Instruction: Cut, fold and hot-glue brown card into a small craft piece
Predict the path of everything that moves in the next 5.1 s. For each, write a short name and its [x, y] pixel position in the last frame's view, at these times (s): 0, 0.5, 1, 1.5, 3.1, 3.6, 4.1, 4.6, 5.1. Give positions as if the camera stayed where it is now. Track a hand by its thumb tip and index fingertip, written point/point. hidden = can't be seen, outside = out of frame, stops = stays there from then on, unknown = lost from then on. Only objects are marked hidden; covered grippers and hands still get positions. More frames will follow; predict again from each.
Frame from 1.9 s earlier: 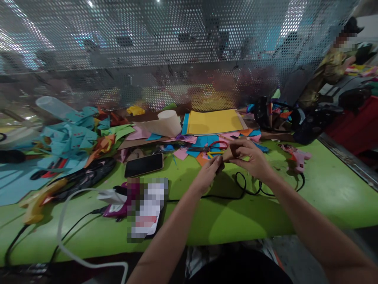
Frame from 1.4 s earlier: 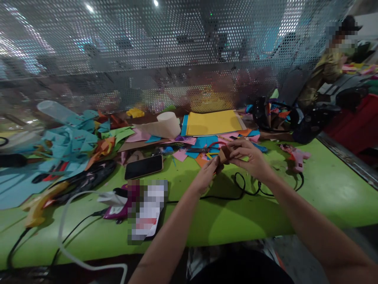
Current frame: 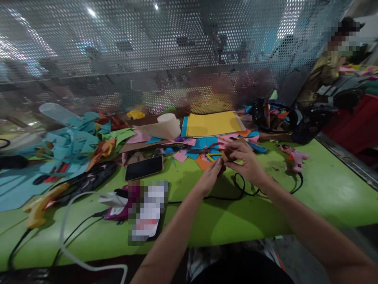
left hand: [223, 159]/[228, 163] [223, 160]/[224, 157] [225, 163]/[221, 154] [227, 166]/[224, 158] unknown
right hand: [225, 163]/[226, 163] [228, 157]/[230, 158] [226, 162]/[225, 154] [223, 164]/[223, 162] [229, 156]/[226, 154] [232, 154]/[233, 157] [227, 159]/[226, 152] [225, 162]/[227, 162] [236, 148]/[232, 145]

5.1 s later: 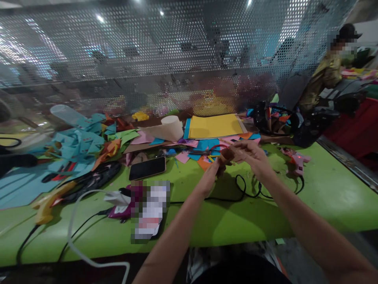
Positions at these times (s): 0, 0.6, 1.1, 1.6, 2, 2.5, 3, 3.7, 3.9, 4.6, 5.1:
left hand: [217, 158]/[229, 164] [216, 155]/[225, 161] [223, 160]/[226, 169] [230, 166]/[229, 162] [224, 165]/[224, 160] [226, 166]/[227, 164] [225, 165]/[229, 161] [226, 164]/[229, 162] [227, 163]/[231, 164] [227, 163]/[230, 162] [221, 159]/[225, 163]
right hand: [237, 150]/[234, 147] [226, 165]/[226, 147] [226, 167]/[225, 150] [227, 163]/[229, 146] [233, 156]/[234, 150] [231, 159]/[230, 157] [232, 157]/[235, 158] [232, 158]/[234, 158] [229, 160]/[230, 160] [233, 157]/[232, 158] [231, 159]/[229, 159]

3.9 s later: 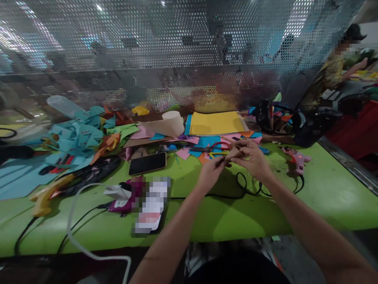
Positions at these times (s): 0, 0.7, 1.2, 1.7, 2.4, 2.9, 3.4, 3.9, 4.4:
small folded brown card piece: [232, 154] [229, 155] [227, 155] [226, 157] [210, 148] [213, 151] [187, 140] [179, 144] [177, 147]
flat brown card sheet: hidden hidden hidden hidden [245, 147] [245, 147] [245, 147] [243, 148] [252, 133]
left hand: [228, 161]/[232, 161] [228, 161]/[232, 159] [222, 156]/[226, 160] [232, 164]/[232, 157] [219, 155]/[217, 152] [224, 159]/[220, 157] [197, 146]/[195, 145] [189, 146]/[181, 141] [187, 148]/[169, 145]
right hand: [231, 158]/[232, 157] [235, 155]/[234, 155] [233, 157]/[231, 156] [232, 158]/[232, 159] [228, 159]/[227, 152] [223, 162]/[225, 166] [259, 135]/[256, 133] [256, 152]/[245, 145] [261, 137]/[258, 136]

